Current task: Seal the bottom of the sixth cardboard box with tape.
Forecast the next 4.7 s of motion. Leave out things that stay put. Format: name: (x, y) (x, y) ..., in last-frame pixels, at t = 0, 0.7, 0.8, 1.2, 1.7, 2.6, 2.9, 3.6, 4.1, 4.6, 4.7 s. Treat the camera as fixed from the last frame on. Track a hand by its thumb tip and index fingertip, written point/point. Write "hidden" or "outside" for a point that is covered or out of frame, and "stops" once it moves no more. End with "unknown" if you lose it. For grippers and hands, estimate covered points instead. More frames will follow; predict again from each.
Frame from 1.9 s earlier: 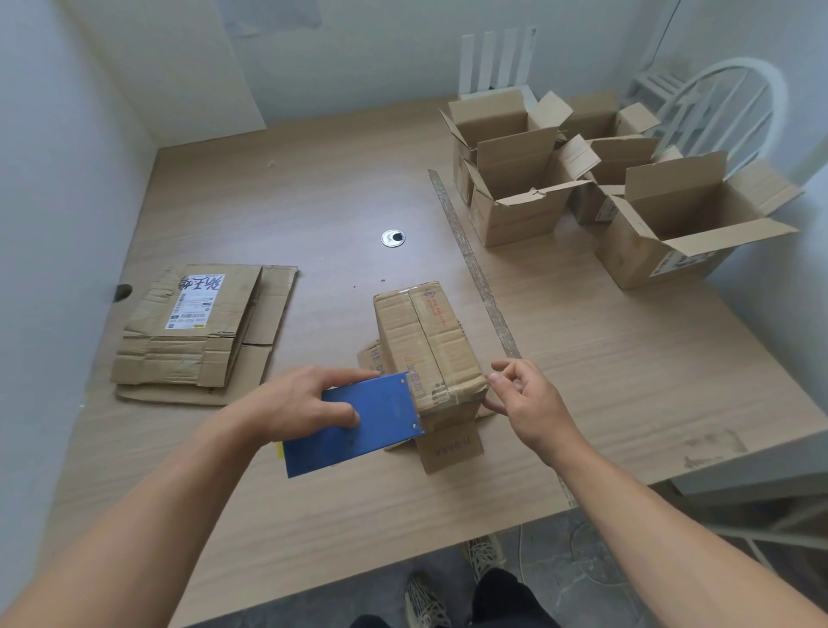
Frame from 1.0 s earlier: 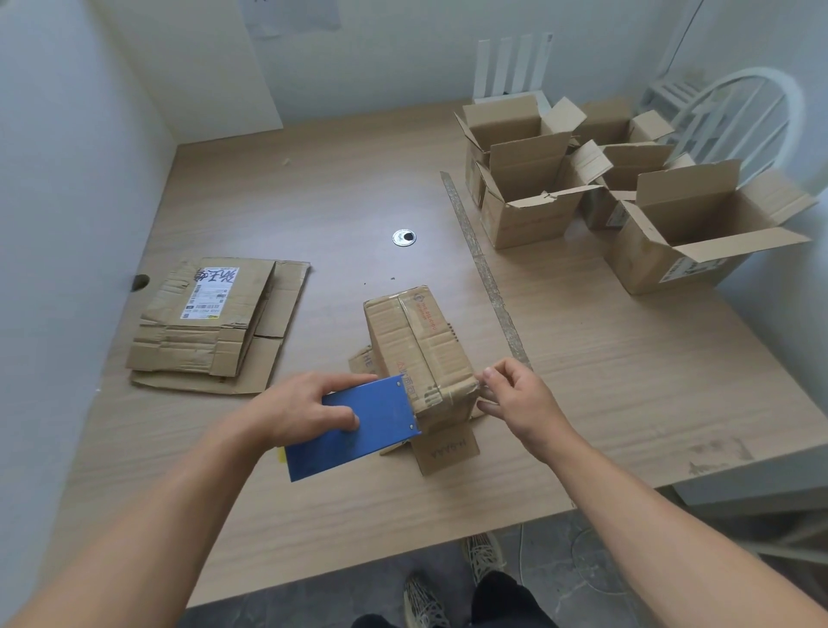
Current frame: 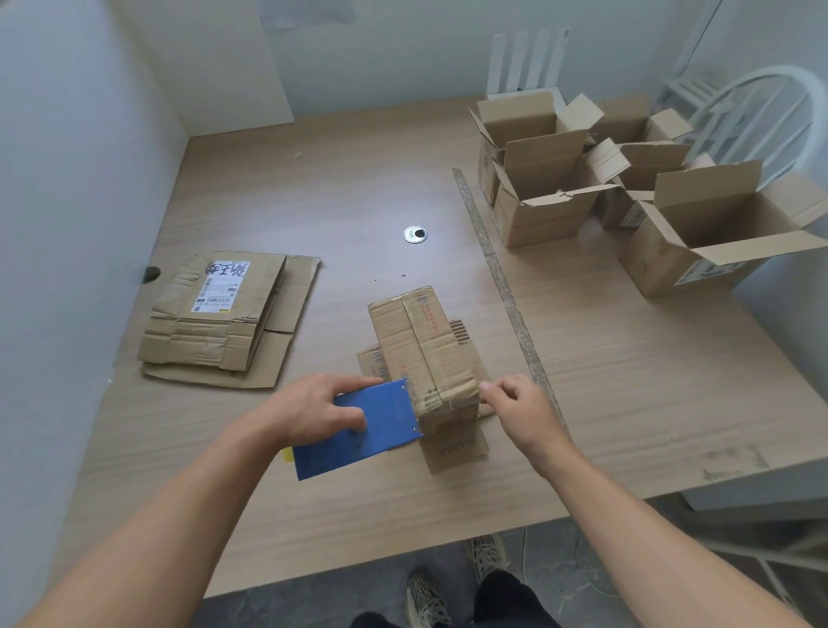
small cardboard box with red print: (426, 368) (426, 368) (431, 363) (422, 351) (417, 349) (415, 347) (421, 348) (426, 342) (425, 340) (418, 336) (419, 334)
blue tape dispenser with yellow roll: (353, 429) (366, 423) (366, 423) (359, 421) (317, 432) (327, 428) (325, 422) (343, 420) stops
left hand: (362, 419)/(390, 384) (374, 413)/(398, 378) (372, 415)/(396, 377) (362, 415)/(386, 374) (319, 428)/(343, 385) (360, 451)/(341, 396) (361, 411)/(346, 395) (404, 380)/(388, 373) (402, 370)/(399, 367) (388, 370)/(390, 365) (390, 368)/(389, 359)
right hand: (480, 384)/(481, 404) (479, 397)/(450, 362) (490, 401)/(439, 376) (477, 389)/(428, 375) (466, 384)/(431, 373) (451, 393)/(436, 361) (475, 355)/(474, 327) (460, 368)/(453, 350) (450, 360)/(444, 363) (456, 341)/(450, 369) (453, 343)/(442, 357)

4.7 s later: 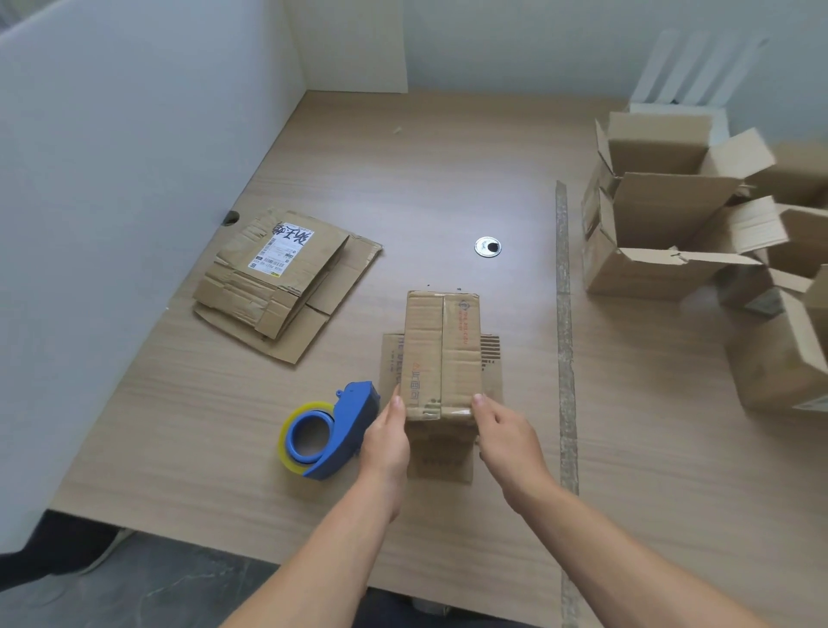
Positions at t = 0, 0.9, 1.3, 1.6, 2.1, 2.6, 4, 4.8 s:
small cardboard box with red print: (441, 370) (492, 358) (495, 383) (491, 393) (476, 394) (464, 366) stops
blue tape dispenser with yellow roll: (327, 433) (327, 433) (327, 433) (327, 433) (327, 433) (327, 433) (352, 390) (417, 416)
left hand: (398, 395)/(404, 383) (448, 334)/(430, 295) (451, 388)/(429, 330) (460, 414)/(455, 370) (448, 399)/(432, 357) (455, 404)/(435, 365) (344, 433)/(366, 379) (390, 447)/(429, 379)
right hand: (475, 393)/(460, 401) (558, 362)/(576, 316) (540, 362)/(560, 319) (534, 382)/(551, 341) (532, 354)/(548, 333) (485, 407)/(495, 380) (448, 394)/(435, 358) (485, 381)/(491, 390)

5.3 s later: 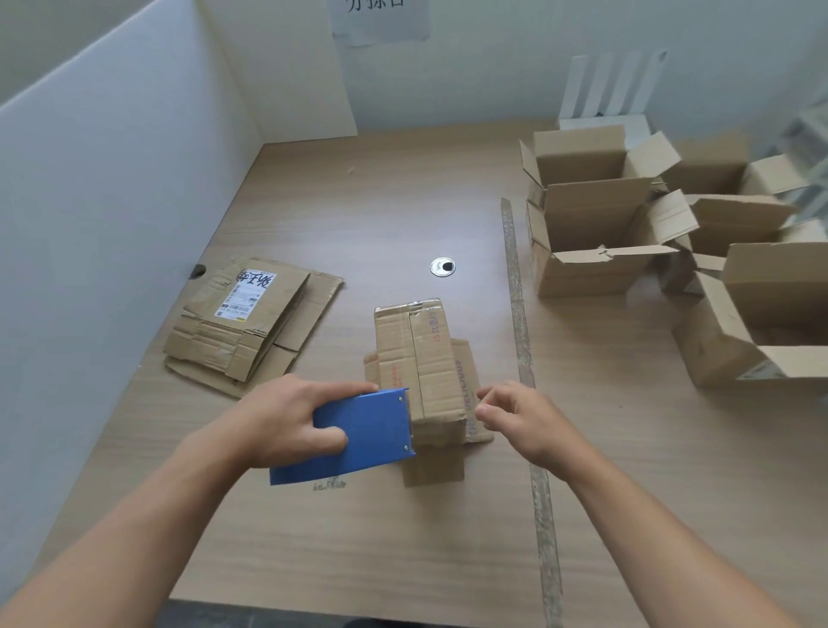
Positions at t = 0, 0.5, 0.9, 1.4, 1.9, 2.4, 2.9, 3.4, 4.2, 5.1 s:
blue tape dispenser with yellow roll: (343, 436) (352, 439) (350, 435) (350, 432) (353, 430) (308, 442) (329, 424) (321, 436) (318, 472) (318, 472)
left hand: (339, 435)/(382, 392) (353, 433)/(390, 401) (355, 428)/(392, 398) (356, 425)/(393, 398) (356, 425)/(393, 394) (305, 439)/(341, 398) (324, 418)/(352, 373) (325, 459)/(328, 406) (395, 429)/(393, 387) (391, 419)/(375, 392)
right hand: (477, 413)/(485, 428) (474, 413)/(475, 425) (463, 419)/(470, 434) (454, 423)/(461, 437) (479, 417)/(425, 393) (460, 414)/(425, 393) (451, 408)/(426, 395) (456, 413)/(423, 394) (446, 423)/(430, 389) (436, 418)/(424, 396)

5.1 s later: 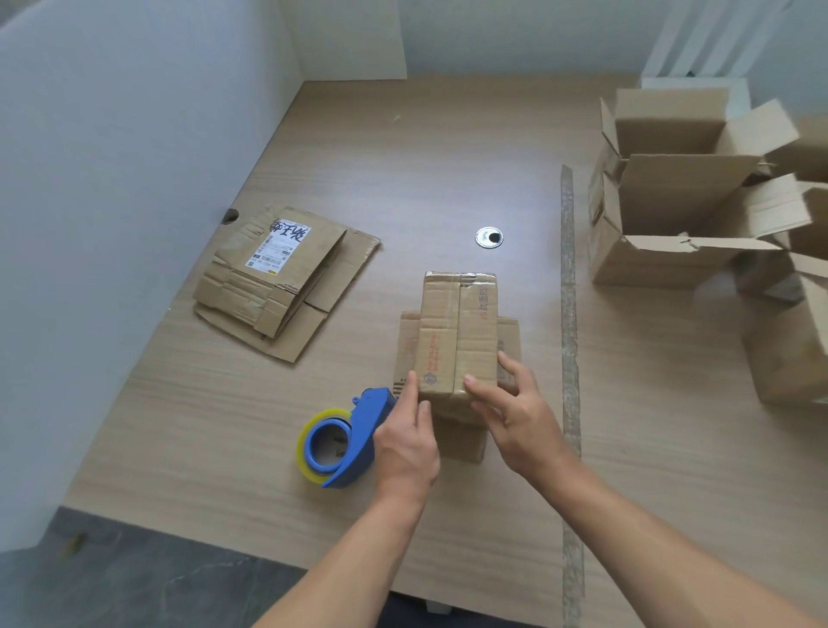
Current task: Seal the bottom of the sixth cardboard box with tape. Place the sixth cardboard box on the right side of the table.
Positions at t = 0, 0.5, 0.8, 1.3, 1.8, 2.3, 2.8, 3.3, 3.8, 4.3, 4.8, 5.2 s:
small cardboard box with red print: (457, 352) (472, 351) (483, 340) (500, 345) (494, 364) (515, 370) (523, 422) (521, 431) stops
left hand: (426, 401)/(411, 369) (445, 398)/(444, 370) (448, 350)/(451, 329) (461, 357)/(472, 332) (443, 407)/(436, 373) (465, 389)/(465, 388) (467, 386)/(440, 365) (461, 391)/(431, 358) (440, 386)/(431, 363) (442, 385)/(449, 397) (457, 402)/(453, 380) (467, 397)/(457, 393)
right hand: (474, 405)/(464, 380) (477, 406)/(468, 375) (496, 351)/(485, 327) (504, 357)/(496, 342) (507, 424)/(511, 386) (546, 363)/(567, 324) (526, 394)/(600, 350) (547, 394)/(578, 364) (573, 392)/(576, 371) (574, 392)/(578, 406) (575, 411)/(581, 384) (550, 396)/(574, 390)

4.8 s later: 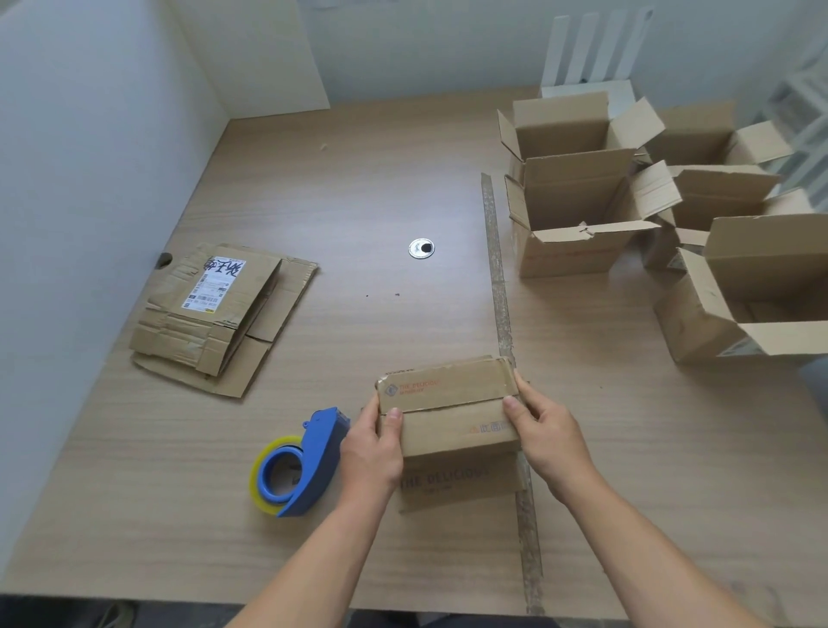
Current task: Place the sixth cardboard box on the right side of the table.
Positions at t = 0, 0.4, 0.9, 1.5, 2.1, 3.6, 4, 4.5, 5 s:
small cardboard box with red print: (453, 425) (450, 426) (446, 374) (440, 393) (434, 402) (442, 380) (447, 373) (461, 374) (478, 380)
left hand: (395, 407)/(391, 387) (404, 402)/(395, 399) (385, 387)/(375, 357) (391, 426)/(381, 393) (388, 441)/(376, 412) (395, 434)/(411, 427) (374, 384)/(361, 355) (396, 409)/(364, 369) (417, 395)/(415, 344)
right hand: (504, 397)/(509, 372) (480, 388)/(502, 378) (525, 345)/(529, 346) (485, 428)/(503, 378) (510, 409)/(506, 379) (530, 353)/(531, 319) (442, 424)/(438, 401) (452, 430)/(440, 403) (502, 449)/(473, 432)

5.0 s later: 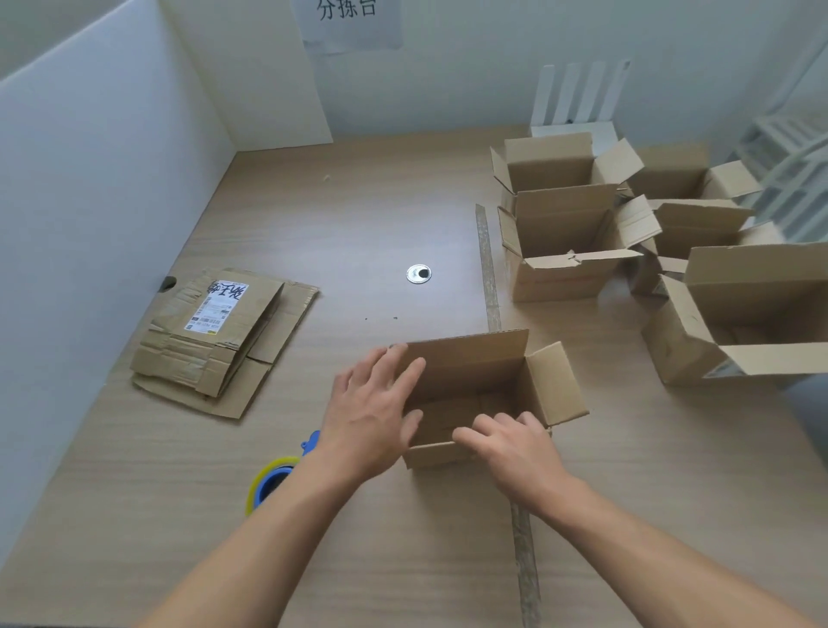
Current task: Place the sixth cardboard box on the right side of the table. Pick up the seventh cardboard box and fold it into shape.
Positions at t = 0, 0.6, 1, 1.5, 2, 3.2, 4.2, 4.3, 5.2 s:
small cardboard box with red print: (474, 399) (492, 447) (539, 380) (564, 343) (565, 334) (594, 351) stops
cardboard box with handwritten white label: (210, 330) (210, 330) (210, 330) (210, 330) (210, 330) (202, 328) (214, 321) (213, 316) (298, 338)
left hand: (415, 414)/(413, 364) (428, 426)/(429, 402) (472, 360)/(474, 335) (490, 341)/(490, 325) (457, 348)/(453, 336) (167, 380)/(168, 368) (156, 330)/(152, 330) (148, 321)/(153, 326) (205, 327)/(227, 321)
right hand: (498, 469)/(469, 451) (504, 481)/(492, 475) (564, 439)/(548, 412) (585, 367)/(578, 345) (546, 345)/(538, 322) (201, 340)/(216, 335) (228, 279)/(248, 271) (230, 276)/(246, 275) (348, 285)/(321, 299)

